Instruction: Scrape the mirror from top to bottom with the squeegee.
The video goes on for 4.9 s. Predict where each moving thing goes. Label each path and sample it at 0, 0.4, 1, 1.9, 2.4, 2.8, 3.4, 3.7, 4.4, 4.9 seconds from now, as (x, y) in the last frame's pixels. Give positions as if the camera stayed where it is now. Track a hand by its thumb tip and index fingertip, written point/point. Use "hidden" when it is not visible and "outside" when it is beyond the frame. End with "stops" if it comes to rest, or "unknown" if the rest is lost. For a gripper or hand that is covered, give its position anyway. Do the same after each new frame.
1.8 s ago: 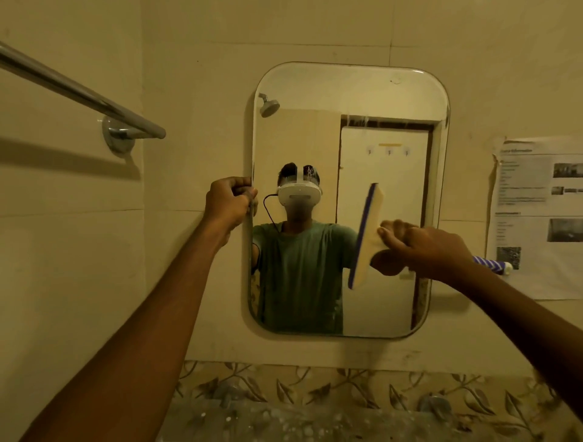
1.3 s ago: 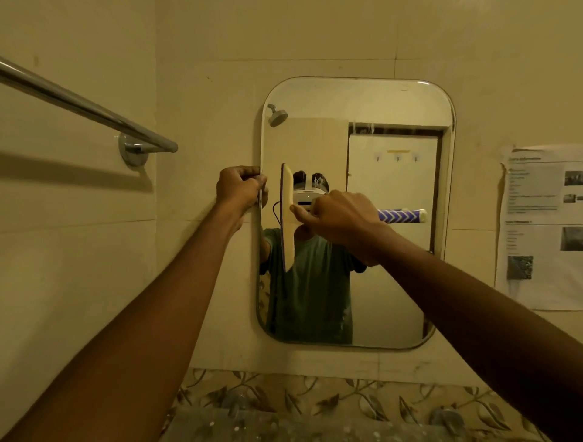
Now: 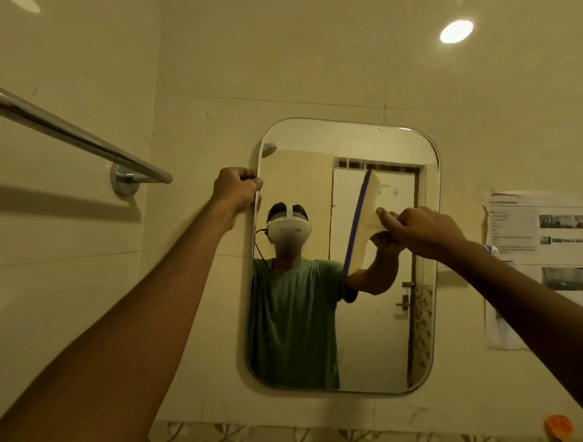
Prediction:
white squeegee with blue striped handle: (390, 228) (316, 185) (395, 201) (415, 181) (415, 234) (424, 162) (435, 219) (431, 210) (428, 255) (412, 359)
left hand: (261, 181)/(260, 178) (266, 161)/(268, 156) (265, 161)/(263, 158) (262, 173)/(261, 179) (260, 179)/(261, 186) (259, 184)/(259, 191) (255, 216)/(256, 224) (255, 217)/(257, 226) (258, 227)/(257, 234) (257, 260)/(253, 258)
right hand: (380, 215)/(399, 240) (292, 172)/(322, 196) (387, 185)/(397, 219) (416, 148)/(399, 176) (415, 204)/(393, 236) (424, 130)/(407, 154) (432, 189)/(417, 208) (424, 192)/(413, 202) (422, 235)/(412, 254) (405, 338)/(395, 359)

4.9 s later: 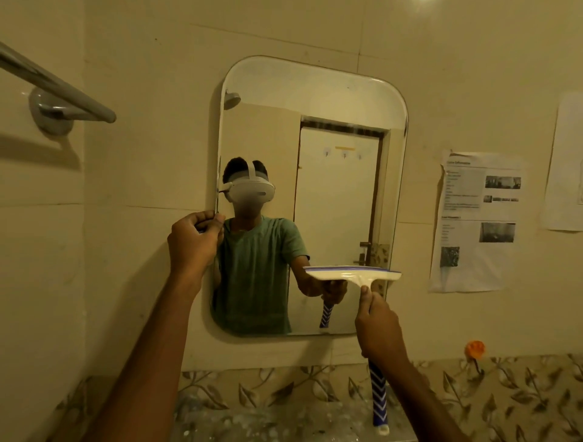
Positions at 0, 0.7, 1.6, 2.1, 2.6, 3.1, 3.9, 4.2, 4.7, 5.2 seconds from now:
white squeegee with blue striped handle: (368, 303) (364, 323) (283, 349) (375, 364) (362, 355) (393, 287) (400, 355) (382, 325) (377, 185) (362, 218)
left hand: (221, 214)/(217, 213) (214, 267)/(205, 253) (208, 294)/(208, 289) (209, 295)/(207, 291) (210, 297)/(206, 294) (210, 297)/(206, 293) (210, 297)/(204, 294) (210, 295)/(209, 291) (221, 168)/(216, 163) (220, 168)/(221, 166)
right hand: (364, 285)/(354, 304) (360, 308)/(350, 329) (261, 346)/(278, 347) (361, 367)/(376, 370) (345, 355)/(368, 362) (389, 278)/(378, 293) (392, 344)/(400, 377) (379, 313)/(376, 341) (373, 168)/(360, 184) (362, 204)/(349, 219)

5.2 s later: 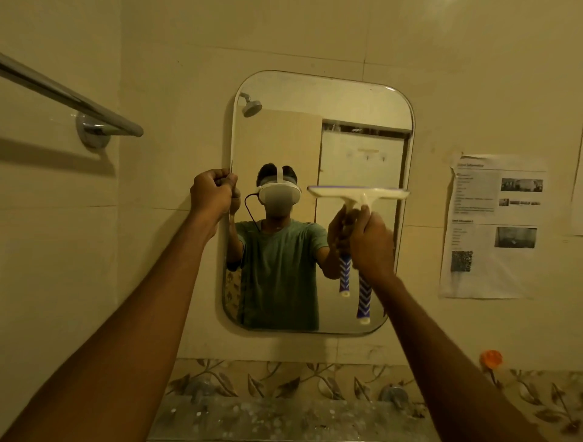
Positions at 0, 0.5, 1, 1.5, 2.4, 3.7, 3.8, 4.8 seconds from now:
white squeegee with blue striped handle: (365, 221) (386, 146) (361, 221) (345, 268) (321, 299) (315, 315) (334, 314) (383, 137)
left hand: (232, 174)/(233, 172) (232, 174)/(232, 173) (233, 185)/(230, 185) (231, 208)/(229, 205) (227, 215)/(227, 216) (224, 263)/(219, 253) stops
right hand: (364, 207)/(353, 221) (386, 121)/(369, 144) (361, 201)/(347, 222) (344, 255)/(332, 276) (318, 287)/(308, 310) (307, 314)/(298, 301) (323, 314)/(328, 314) (382, 111)/(366, 139)

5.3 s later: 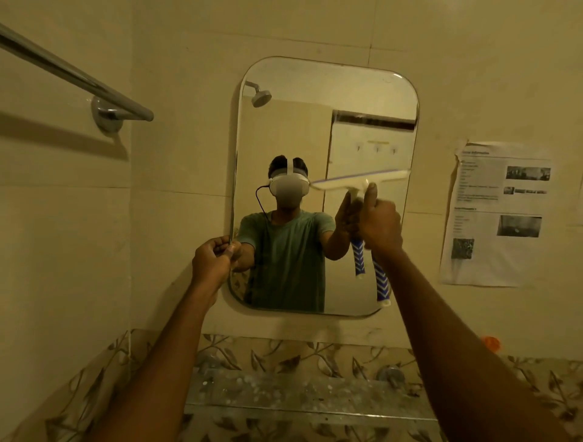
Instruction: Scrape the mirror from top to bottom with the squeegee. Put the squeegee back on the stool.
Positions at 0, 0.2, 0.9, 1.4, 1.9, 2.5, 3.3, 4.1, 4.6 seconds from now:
white squeegee with blue striped handle: (373, 205) (368, 259) (363, 303) (364, 323) (370, 353) (420, 373) outside outside outside
left hand: (234, 243)/(227, 237) (232, 243)/(227, 237) (230, 246)/(225, 237) (230, 246)/(224, 237) (234, 264)/(226, 262) (334, 351)/(324, 328) outside outside outside
right hand: (372, 183)/(356, 211) (365, 241)/(352, 267) (361, 291)/(352, 318) (365, 309)/(355, 341) (368, 335)/(358, 370) (423, 354)/(410, 378) outside outside outside

